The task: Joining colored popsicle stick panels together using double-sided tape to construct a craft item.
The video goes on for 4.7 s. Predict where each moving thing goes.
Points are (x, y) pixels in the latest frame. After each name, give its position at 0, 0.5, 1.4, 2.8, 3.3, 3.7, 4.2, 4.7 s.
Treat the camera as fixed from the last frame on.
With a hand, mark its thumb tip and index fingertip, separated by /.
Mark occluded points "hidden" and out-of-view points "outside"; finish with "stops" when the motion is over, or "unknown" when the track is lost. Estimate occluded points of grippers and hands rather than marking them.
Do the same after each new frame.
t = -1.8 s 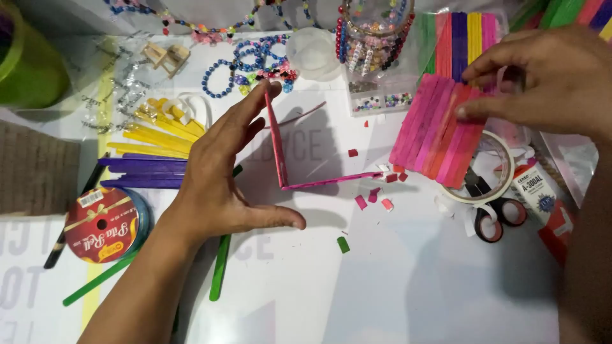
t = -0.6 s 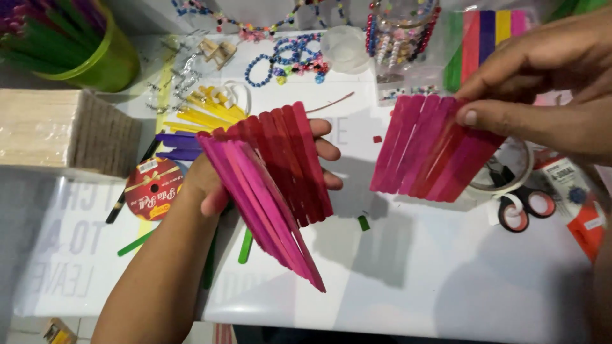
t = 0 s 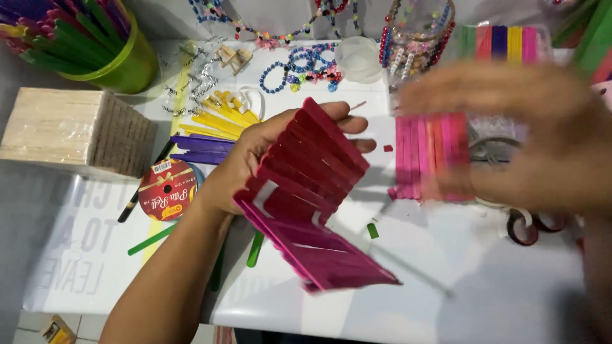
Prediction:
joined red and magenta popsicle stick panels: (298, 212) (306, 216) (350, 135) (356, 139) (351, 130) (346, 138) (345, 139) (341, 137)
white tape backing paper piece: (265, 194) (273, 200) (320, 120) (320, 135) (313, 130) (307, 139) (306, 138) (305, 130)
left hand: (298, 171)/(342, 108) (297, 202)/(350, 113) (261, 125)/(321, 109) (327, 138)/(335, 132) (327, 134)/(330, 119) (338, 140)/(340, 133) (338, 142)/(342, 128) (334, 139)/(333, 133)
right hand: (420, 195)/(400, 111) (374, 187)/(363, 140) (411, 106)/(419, 88) (382, 140)/(377, 119) (380, 139)/(374, 115) (373, 143)/(372, 128) (370, 144)/(381, 140) (375, 146)/(378, 134)

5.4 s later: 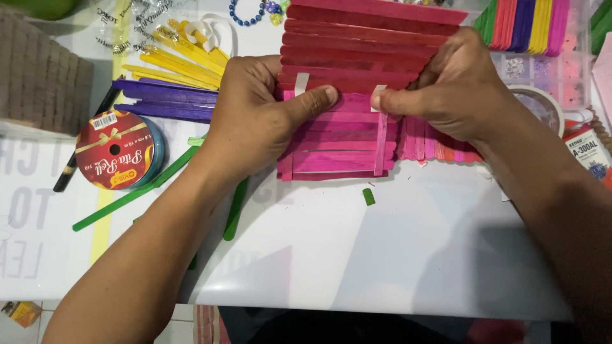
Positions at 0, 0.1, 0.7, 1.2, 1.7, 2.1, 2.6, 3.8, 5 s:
joined red and magenta popsicle stick panels: (342, 93) (347, 92) (346, 93) (299, 42) (303, 46) (309, 56) (306, 43) (311, 64) (356, 114)
pink and orange popsicle stick panel: (435, 140) (435, 140) (435, 140) (435, 140) (448, 110) (446, 113) (516, 63) (533, 74) (533, 74)
small white double-sided tape strip: hidden hidden hidden hidden hidden hidden (423, 157) (418, 159) (374, 131)
white tape backing paper piece: (301, 83) (303, 85) (302, 83) (241, 29) (252, 38) (262, 48) (253, 37) (268, 54) (323, 99)
left hand: (339, 90)/(344, 77) (342, 89)/(344, 81) (341, 91)/(346, 82) (286, 38)/(270, 51) (294, 47)/(291, 36) (301, 58)/(301, 44) (295, 45)/(288, 42) (308, 63)/(309, 51) (346, 109)/(358, 111)
right hand: (368, 100)/(400, 100) (370, 95)/(420, 100) (368, 93)/(393, 94) (424, 96)/(392, 50) (444, 128)/(446, 27) (441, 134)/(456, 43) (508, 62)/(507, 39) (457, 145)/(473, 140) (383, 120)/(394, 128)

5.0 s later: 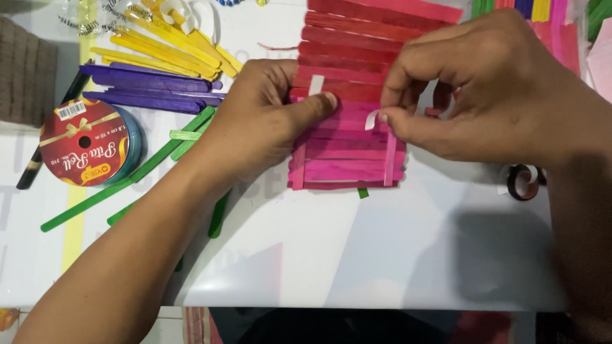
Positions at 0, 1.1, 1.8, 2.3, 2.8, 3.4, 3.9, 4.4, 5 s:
joined red and magenta popsicle stick panels: (352, 101) (355, 117) (357, 103) (358, 102) (358, 106) (359, 107) (367, 108) (352, 75) (360, 88)
small white double-sided tape strip: (372, 119) (362, 124) (369, 103) (373, 115) (368, 112) (367, 111) (377, 113) (358, 72) (366, 85)
white tape backing paper piece: (316, 85) (322, 124) (324, 97) (322, 99) (324, 103) (325, 106) (328, 111) (297, 79) (309, 94)
left hand: (341, 96)/(354, 99) (326, 103)/(311, 114) (350, 104)/(356, 93) (350, 100)/(363, 96) (350, 103)/(361, 105) (350, 105)/(355, 115) (359, 109)/(373, 97) (332, 74)/(332, 57) (342, 85)/(337, 64)
right hand: (380, 108)/(393, 116) (373, 111)/(391, 129) (383, 89)/(400, 105) (385, 107)/(401, 122) (376, 99)/(393, 114) (369, 93)/(398, 108) (393, 96)/(438, 72) (376, 80)/(386, 27) (361, 86)/(375, 61)

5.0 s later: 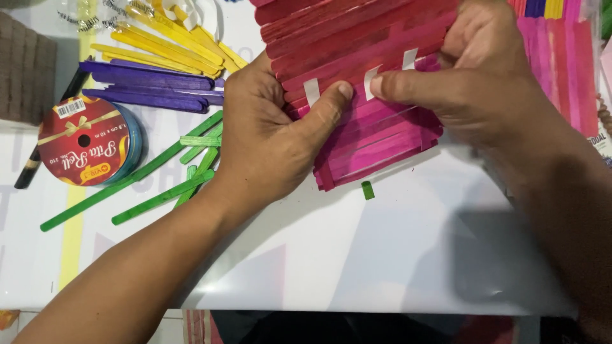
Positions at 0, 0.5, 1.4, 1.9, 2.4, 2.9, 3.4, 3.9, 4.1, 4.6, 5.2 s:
joined red and magenta popsicle stick panels: (365, 86) (360, 97) (360, 90) (361, 83) (366, 91) (367, 97) (367, 97) (383, 74) (388, 76) (386, 69) (378, 81)
small white double-sided tape strip: (371, 83) (367, 96) (364, 83) (363, 78) (369, 85) (372, 95) (372, 94) (388, 70) (392, 72) (390, 65) hidden
white tape backing paper piece: (312, 92) (310, 94) (307, 91) (305, 87) (314, 95) (314, 96) (314, 94) (332, 90) (336, 95) (342, 85) (351, 91)
left hand: (347, 83)/(342, 61) (345, 89)/(351, 87) (344, 86)/(349, 82) (342, 83)/(348, 79) (348, 90)/(349, 103) (352, 93)/(360, 82) (351, 91)/(358, 88) (335, 68)/(356, 56) (336, 74)/(359, 67) (331, 77)/(360, 71) (345, 93)/(362, 104)
right hand: (366, 84)/(380, 58) (357, 80)/(368, 66) (363, 97)/(378, 66) (367, 92)/(377, 49) (370, 89)/(369, 61) (362, 85)/(359, 52) (369, 78)/(378, 68) (394, 50)/(405, 10) (394, 52)/(402, 18) outside/(551, 54) (346, 69)/(370, 86)

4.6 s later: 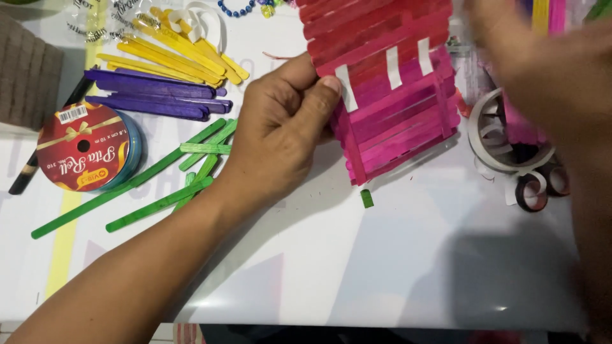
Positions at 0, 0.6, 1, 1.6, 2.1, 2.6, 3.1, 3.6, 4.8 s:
joined red and magenta popsicle stick panels: (388, 72) (382, 82) (380, 88) (380, 88) (385, 89) (385, 82) (379, 89) (381, 102) (361, 60)
small white double-sided tape strip: (393, 68) hidden hidden hidden hidden (397, 83) hidden hidden (364, 50)
white tape backing paper piece: (346, 88) (341, 94) (344, 102) (341, 98) (351, 102) (346, 95) (357, 103) (351, 114) hidden
left hand: (335, 79)/(363, 75) (349, 94)/(366, 105) (352, 102)/(336, 133) (350, 98)/(366, 110) (352, 102)/(368, 117) (347, 93)/(377, 84) (352, 113)/(371, 56) (338, 92)/(340, 133) (293, 37)/(323, 39)
right hand: outside/(547, 60) (350, 72)/(374, 88) (364, 74)/(381, 104) (350, 73)/(385, 94) (367, 72)/(394, 113) (363, 62)/(371, 63) (378, 82)/(395, 94) (376, 83)/(386, 98) unknown

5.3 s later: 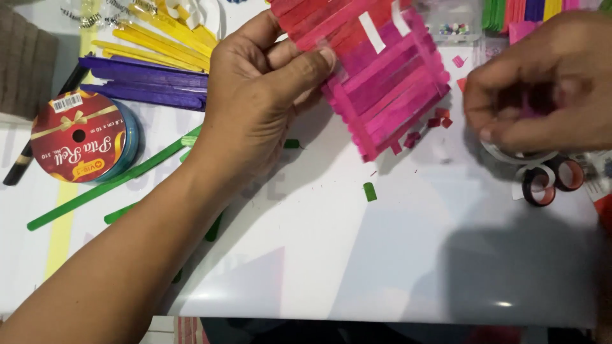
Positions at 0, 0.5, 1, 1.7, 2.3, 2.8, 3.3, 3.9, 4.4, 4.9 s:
joined red and magenta popsicle stick panels: (368, 43) (372, 58) (379, 40) (382, 40) (379, 35) (384, 39) (380, 34) (428, 38) (404, 49) (394, 70)
small white double-sided tape strip: (372, 32) (378, 54) (390, 33) (393, 33) (391, 27) (396, 29) (390, 23) hidden hidden (407, 58)
left hand: (334, 53)/(327, 10) (326, 60)/(324, 19) (345, 55)/(350, 15) (357, 90)/(354, 26) (338, 53)/(347, 32) (355, 92)/(359, 30) (357, 93)/(364, 36) (371, 105)/(389, 36) (352, 110)/(371, 26) (342, 60)/(358, 73)
right hand: (482, 130)/(499, 142) (468, 61)/(482, 81) (431, 11)/(452, 27) (436, 7)/(464, 42) (435, 3)/(446, 38) (436, 5)/(437, 3) (542, 9)/outside (455, 29)/(430, 19) (379, 68)/(379, 57) (384, 71)/(348, 76)

